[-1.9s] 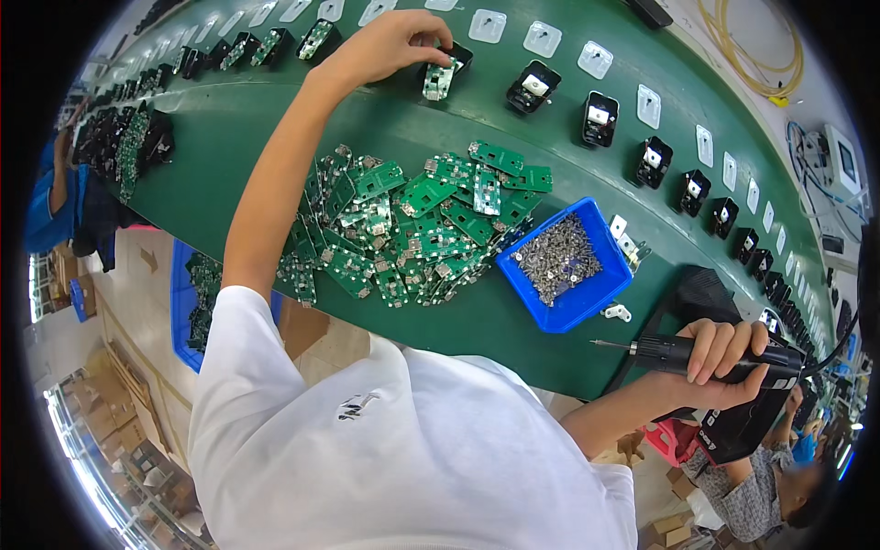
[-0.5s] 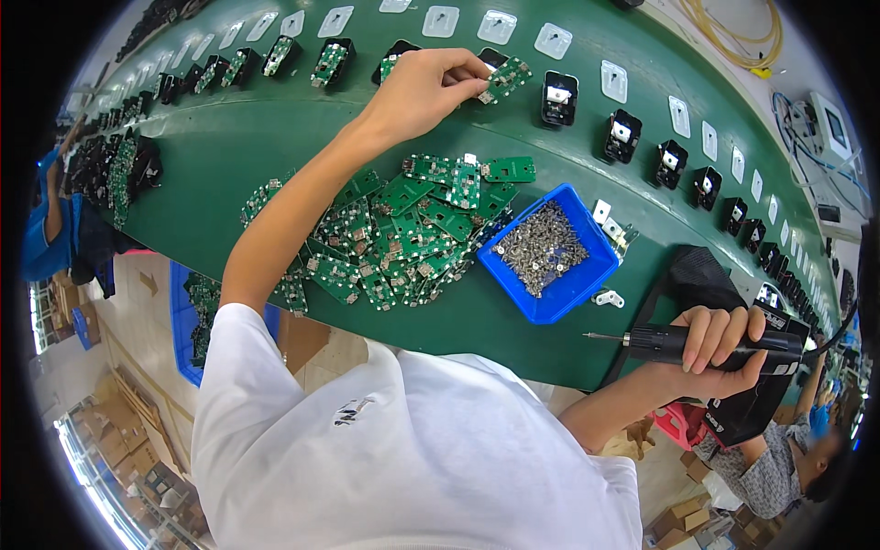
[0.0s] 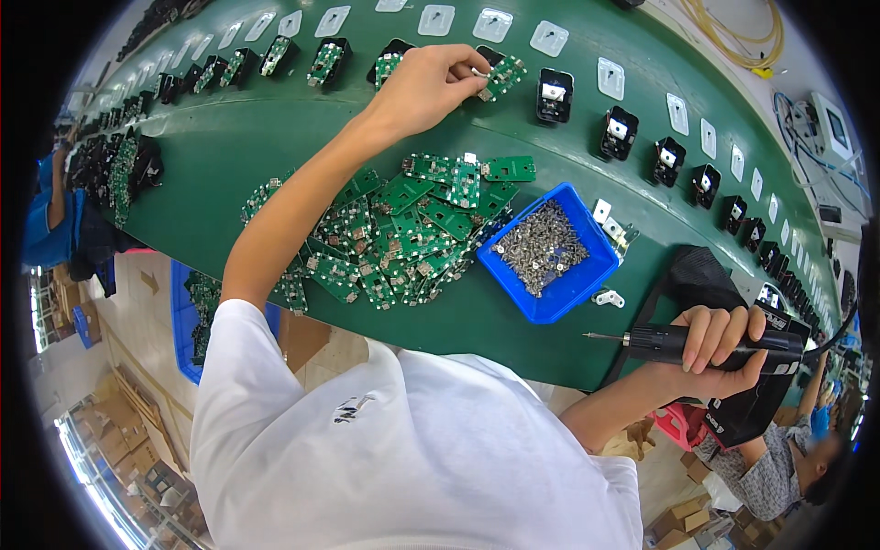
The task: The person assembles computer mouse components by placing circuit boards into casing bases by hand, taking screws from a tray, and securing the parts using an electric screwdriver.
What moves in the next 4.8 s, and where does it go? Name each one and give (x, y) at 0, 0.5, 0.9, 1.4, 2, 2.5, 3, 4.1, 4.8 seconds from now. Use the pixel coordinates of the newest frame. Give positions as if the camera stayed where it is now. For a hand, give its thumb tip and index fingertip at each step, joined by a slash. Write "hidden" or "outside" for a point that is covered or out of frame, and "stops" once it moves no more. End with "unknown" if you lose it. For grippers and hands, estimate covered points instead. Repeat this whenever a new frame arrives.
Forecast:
black electric screwdriver: (716, 352) (717, 355) (717, 357) (717, 357) (715, 350) (723, 353) (728, 351) (778, 317) (758, 168)
green circuit board: (510, 169) (511, 167) (529, 146) (554, 80) (546, 100) stops
green circuit board: (466, 181) (466, 181) (466, 181) (466, 181) (467, 182) (603, 148) (646, 135) (646, 137) (638, 137)
black mouse casing base: (617, 133) (617, 133) (617, 133) (617, 133) (617, 133) (617, 133) (617, 133) (617, 133) (672, 157)
left hand: (478, 82)/(482, 77) (490, 141)/(485, 130) (507, 149)/(500, 140) (535, 87)/(532, 74) (460, 153)/(460, 137) (569, 118)/(562, 124) (619, 128)/(611, 143) (619, 130)/(610, 148) (621, 135)/(601, 132)

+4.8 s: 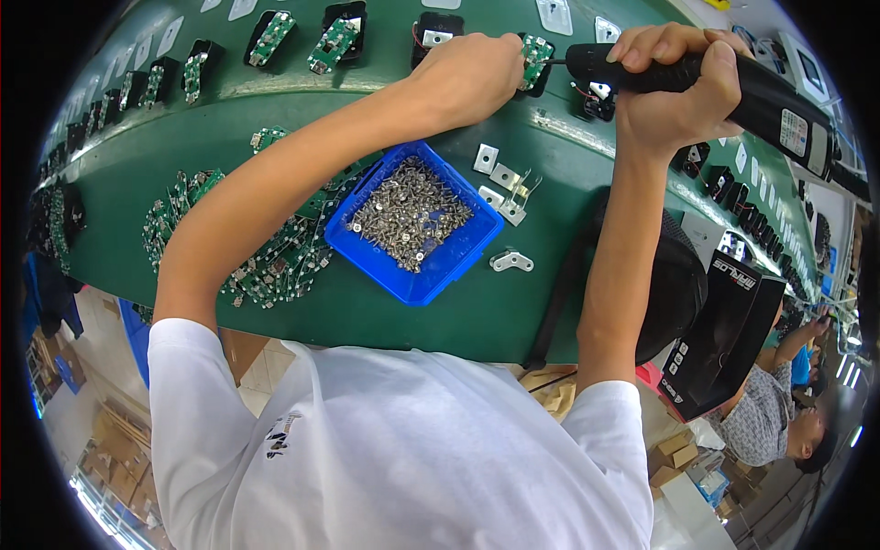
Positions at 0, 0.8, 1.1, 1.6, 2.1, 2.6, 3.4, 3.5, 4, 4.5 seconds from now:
black electric screwdriver: (708, 85) (712, 85) (690, 69) (677, 58) (667, 49) (657, 39) (605, 30) (605, 36) (620, 29) (591, 23)
green circuit board: (532, 62) (528, 57) (528, 51) (521, 46) (516, 41) (508, 35) (494, 45) (491, 54) (487, 48) (479, 43)
black mouse casing base: (536, 69) (528, 68) (530, 63) (524, 58) (519, 54) (512, 48) hidden hidden hidden hidden
left hand: (517, 64)/(493, 65) (527, 83)/(530, 35) (537, 82)/(521, 37) (531, 77)/(503, 36) (530, 70)/(496, 33) (524, 62)/(486, 29) (513, 70)/(482, 42) (513, 75)/(484, 47) (511, 70)/(487, 36) (501, 69)/(475, 37)
right hand: (715, 52)/(674, 37) (723, 59)/(693, 38) (697, 40)/(660, 33) (675, 19)/(670, 12) (658, 8)/(646, 6) outside outside outside outside outside

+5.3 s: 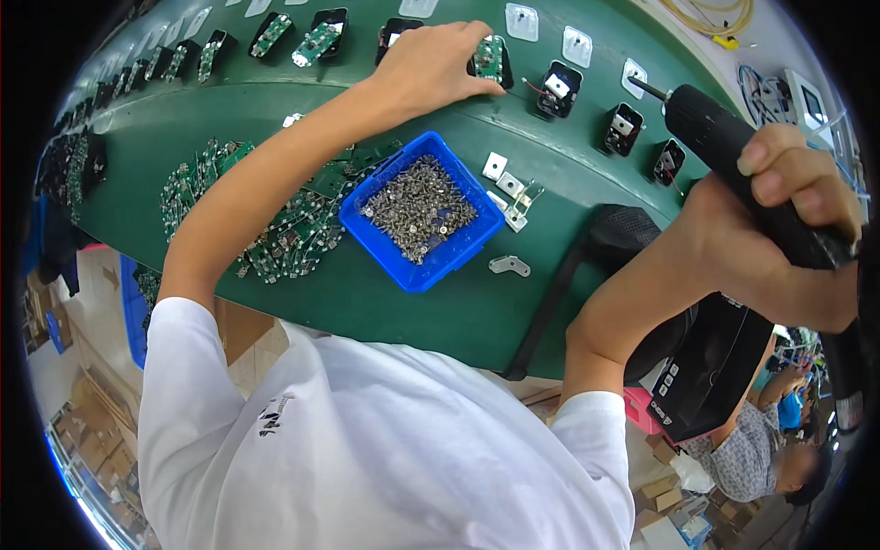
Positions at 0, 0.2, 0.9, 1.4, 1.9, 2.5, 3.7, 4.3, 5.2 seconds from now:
black electric screwdriver: (763, 181) (773, 206) (797, 248) (773, 195) (650, 61) (596, 42) (685, 157) (661, 168) (625, 164)
green circuit board: (488, 58) (491, 66) (497, 34) (483, 61) (447, 71) (437, 74) (401, 75) stops
black mouse casing base: (494, 66) (494, 72) (494, 44) (482, 71) (459, 65) stops
left hand: (500, 86)/(475, 48) (498, 87)/(476, 51) (494, 79)/(485, 26) (489, 92)/(490, 34) (440, 99)/(451, 44) (442, 89)/(444, 42) (456, 188)/(483, 154) (444, 202)/(459, 185) (419, 228)/(420, 205)
right hand: (856, 289)/(801, 193) (860, 353)/(816, 253) unknown

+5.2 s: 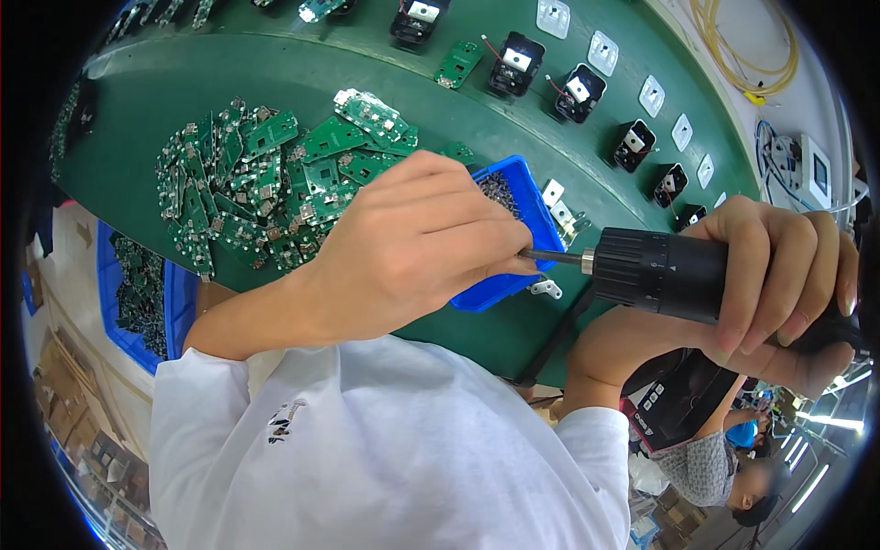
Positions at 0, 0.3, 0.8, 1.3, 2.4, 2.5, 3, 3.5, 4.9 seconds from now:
black electric screwdriver: (722, 280) (702, 244) (650, 24) (643, 22) outside outside (698, 50) (766, 292) outside
green circuit board: (459, 63) (459, 63) (459, 63) (459, 58) hidden hidden (309, 80) stops
left hand: (505, 261)/(516, 241) (499, 256)/(510, 194) (421, 84)/(410, 77) (436, 71)/(431, 53) (422, 56)/(411, 54) (419, 34)/(402, 37) (461, 222)/(467, 221) (487, 237)/(490, 233) (430, 228)/(452, 193)
right hand: (794, 348)/(812, 331) (835, 341)/(853, 244) (663, 5)/outside (663, 3)/outside outside outside (786, 58)/(747, 5) (834, 373)/(848, 276) unknown

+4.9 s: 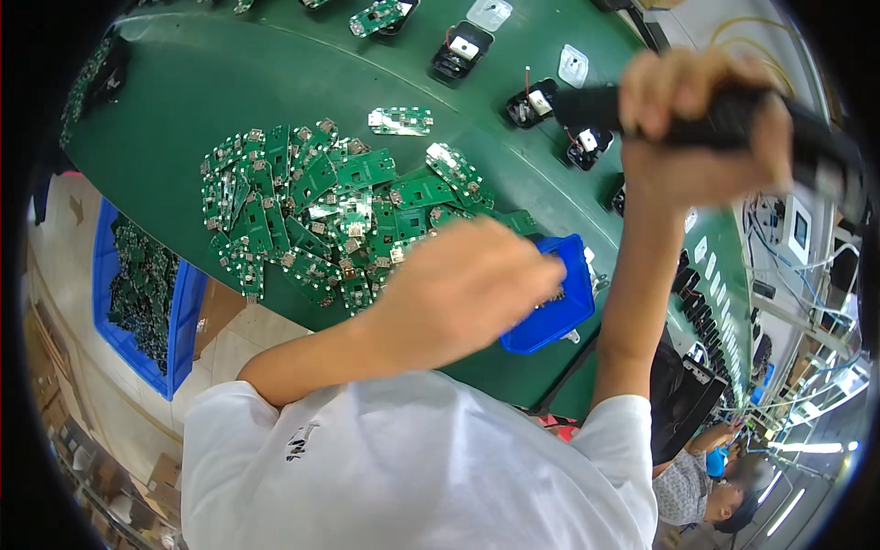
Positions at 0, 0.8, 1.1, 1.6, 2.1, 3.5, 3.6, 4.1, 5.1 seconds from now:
black electric screwdriver: (708, 118) outside outside outside (765, 257) (677, 89) (673, 89) (649, 82) (723, 375)
black mouse casing base: (587, 146) (587, 146) (587, 146) (587, 146) (587, 146) (587, 146) (587, 146) (536, 105) (536, 89)
left hand: (527, 294)/(549, 270) (536, 303)/(541, 298) (544, 335)/(555, 327) (510, 242)/(533, 225) (550, 296)/(579, 276) (513, 303)/(522, 299) (514, 303)/(522, 299) (522, 296)/(527, 292) (578, 363)/(601, 339)
right hand: (776, 124)/(739, 64) outside outside outside (827, 253)/(834, 230) (651, 52)/(654, 48) (646, 53)/(649, 50) (614, 46)/(621, 52) (778, 444)/(789, 405)

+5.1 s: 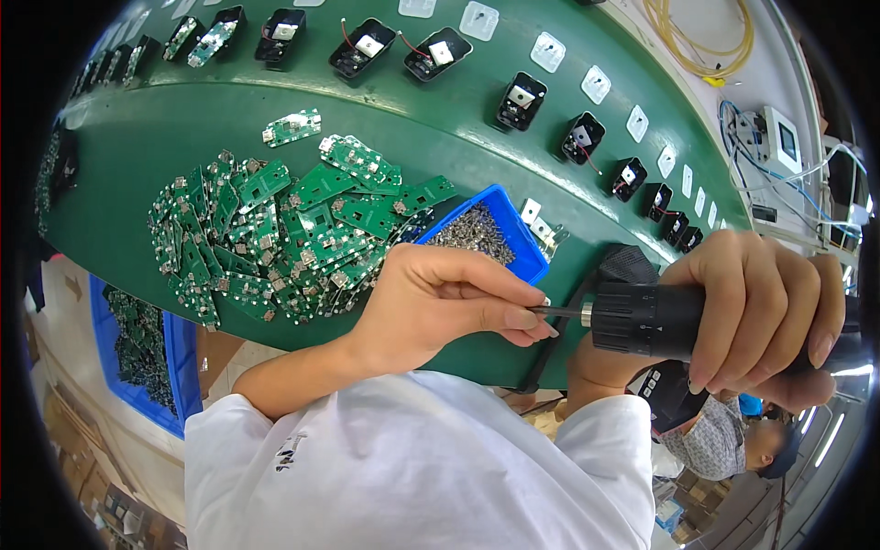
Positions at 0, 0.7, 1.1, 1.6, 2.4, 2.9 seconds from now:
black electric screwdriver: (715, 324) (612, 27) (595, 18) (576, 46) (730, 316) (723, 343)
left hand: (518, 335)/(539, 301) (470, 286)/(479, 275) (467, 278)/(474, 275) (470, 280)/(474, 275) (515, 294)/(520, 286) (557, 334)/(562, 316)
right hand: (807, 417)/(819, 358) outside outside (528, 27)/(523, 34) (810, 382)/(835, 303) (786, 417)/(813, 359)

